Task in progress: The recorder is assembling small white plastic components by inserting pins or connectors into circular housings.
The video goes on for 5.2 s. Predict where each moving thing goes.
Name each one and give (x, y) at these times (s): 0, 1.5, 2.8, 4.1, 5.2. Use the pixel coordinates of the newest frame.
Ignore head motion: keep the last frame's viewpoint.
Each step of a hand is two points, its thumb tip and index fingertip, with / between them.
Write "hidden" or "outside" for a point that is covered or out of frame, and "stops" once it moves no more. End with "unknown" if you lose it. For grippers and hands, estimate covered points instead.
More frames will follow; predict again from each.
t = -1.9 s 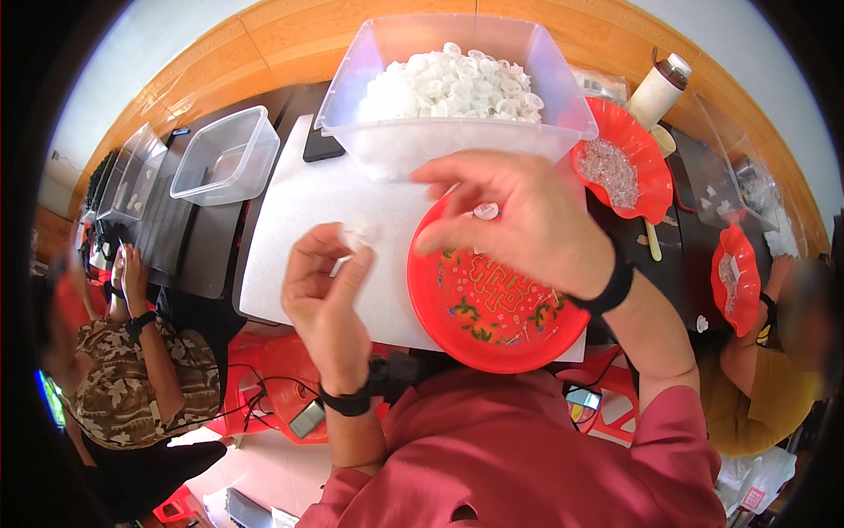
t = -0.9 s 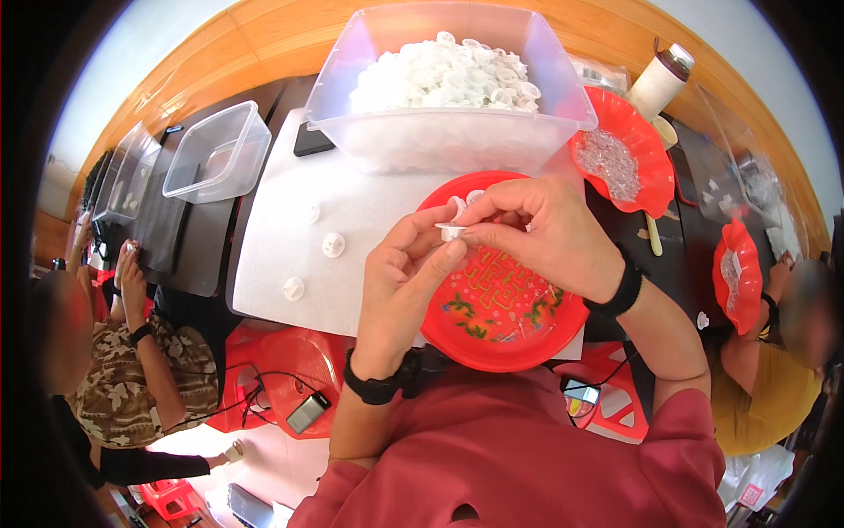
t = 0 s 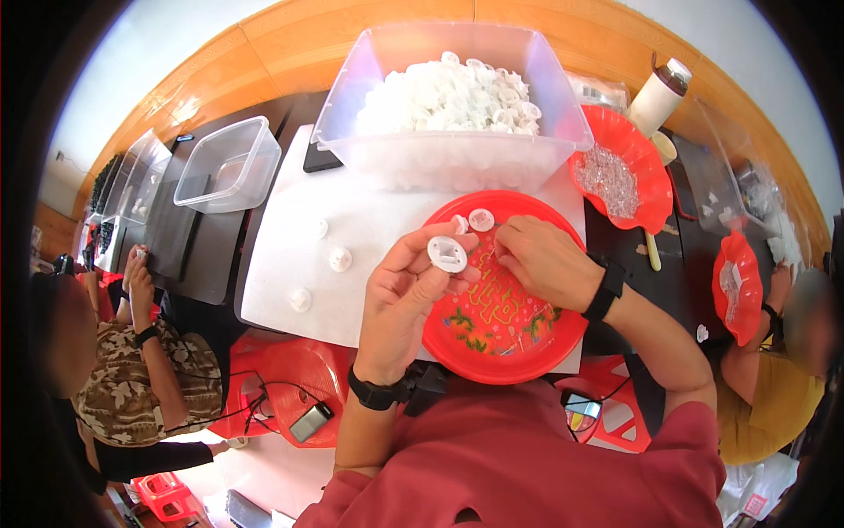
white round plastic housing: (447, 253) (557, 104) (550, 106) (561, 100) (543, 106)
left hand: (444, 265)/(450, 225) (552, 108)/(553, 88) (549, 113)/(545, 79) (544, 110)/(544, 93) (524, 94)/(528, 79)
right hand: (505, 258)/(507, 247) (754, 135)/(750, 116) (599, 95)/(591, 77) (592, 91)/(595, 67) (598, 102)/(596, 84)

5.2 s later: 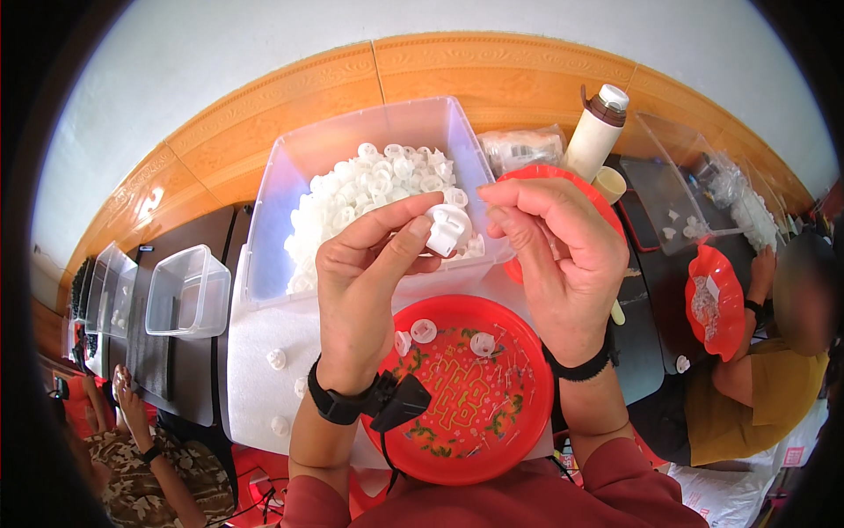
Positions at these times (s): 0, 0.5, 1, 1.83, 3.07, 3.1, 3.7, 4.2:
white round plastic housing: (447, 228) (462, 251) (470, 232) (447, 216) stops
small thin pin: (483, 201) (458, 217) (468, 190) (467, 211) (478, 214) (478, 214) (474, 214) (469, 213)
left hand: (422, 224)/(427, 196) (443, 239)/(428, 191) (455, 246)/(454, 223) (419, 226)/(429, 207) (421, 224)/(425, 205) (422, 224)/(425, 205) (422, 226)/(426, 211) (429, 229)/(425, 214)
right hand: (507, 213)/(498, 197) (479, 221)/(470, 199) (489, 205)/(484, 183) (495, 223)/(491, 204) (496, 225)/(502, 203) (494, 225)/(500, 202) (488, 226)/(498, 193) (487, 222)/(498, 195)

